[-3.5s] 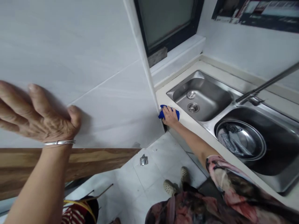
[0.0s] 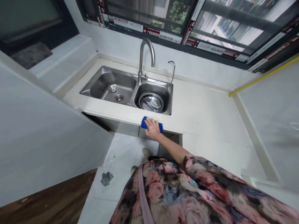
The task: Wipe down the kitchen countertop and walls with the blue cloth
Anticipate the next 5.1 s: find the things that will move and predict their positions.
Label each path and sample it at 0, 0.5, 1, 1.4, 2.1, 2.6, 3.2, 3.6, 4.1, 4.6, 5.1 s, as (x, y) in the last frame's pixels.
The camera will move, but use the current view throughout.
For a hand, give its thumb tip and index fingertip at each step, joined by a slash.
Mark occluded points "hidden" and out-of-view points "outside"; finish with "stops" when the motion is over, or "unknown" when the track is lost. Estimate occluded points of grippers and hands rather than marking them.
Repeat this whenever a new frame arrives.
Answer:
blue cloth: (152, 125) (174, 127) (203, 140) (184, 133) (215, 140) (185, 132) (198, 140) (187, 137) (208, 139) (169, 116) (176, 125)
right hand: (146, 130)/(144, 121) (172, 129)/(167, 124) (195, 137)/(198, 133) (178, 130)/(179, 127) (208, 138)/(209, 137) (179, 130)/(179, 128) (194, 134)/(193, 133) (182, 133)/(182, 132) (202, 136)/(204, 132) (161, 115)/(163, 109) (171, 131)/(168, 123)

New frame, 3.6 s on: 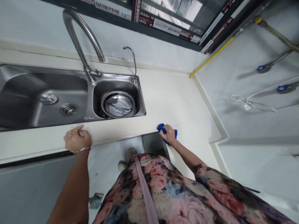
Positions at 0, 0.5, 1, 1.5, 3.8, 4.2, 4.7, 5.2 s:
blue cloth: (167, 133) (183, 127) (145, 117) (154, 126) (137, 124) (86, 128) (4, 144) (62, 137)
left hand: (82, 130)/(81, 127) (81, 131)/(81, 127) (82, 132)/(81, 129) (81, 133)/(82, 129) (44, 157)/(37, 161) unknown
right hand: (162, 130)/(161, 128) (178, 125)/(179, 121) (135, 120)/(136, 112) (151, 133)/(146, 126) (136, 130)/(126, 129) (81, 137)/(70, 135) outside (55, 150)/(42, 147)

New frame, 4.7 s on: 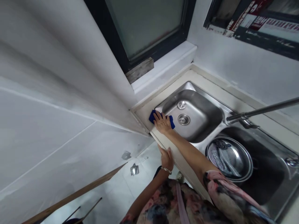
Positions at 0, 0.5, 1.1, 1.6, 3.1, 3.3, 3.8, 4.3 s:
blue cloth: (162, 119) (182, 144) outside outside (298, 211) outside outside outside
left hand: (168, 147)/(157, 143) (157, 151)/(155, 144) (173, 140)/(173, 140) (175, 140)/(170, 137) (176, 141)/(172, 138) (176, 140)/(170, 135) (176, 141)/(172, 137) unknown
right hand: (155, 121)/(154, 114) (173, 149)/(170, 139) outside outside (271, 201)/(266, 192) (266, 220)/(261, 207) (293, 185)/(287, 176) outside

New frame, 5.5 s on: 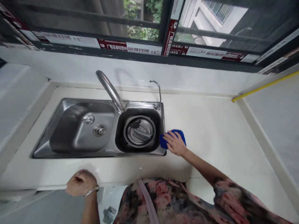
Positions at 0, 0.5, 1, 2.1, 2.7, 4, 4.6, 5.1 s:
blue cloth: (173, 139) (170, 103) (170, 114) (204, 167) (175, 142) (172, 138) (171, 126) (174, 151)
left hand: (83, 172)/(83, 169) (79, 173)/(82, 170) (83, 171)/(84, 170) (160, 160)/(164, 160) (157, 161)/(162, 161) (157, 167)/(162, 167) stops
right hand: (167, 144)/(162, 137) (164, 101)/(164, 97) (164, 114)/(163, 108) (198, 163)/(203, 156) (169, 139)/(170, 131) (165, 135)/(164, 130) (164, 128)/(164, 122) (168, 155)/(165, 148)

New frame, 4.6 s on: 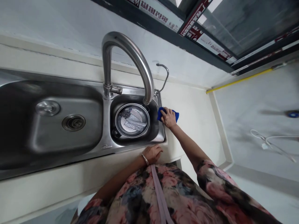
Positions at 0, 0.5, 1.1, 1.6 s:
blue cloth: (168, 115) (171, 137) (167, 109) (167, 97)
right hand: (161, 117)/(160, 111) (167, 142)/(162, 136) (161, 109)/(159, 104) (160, 97)/(159, 93)

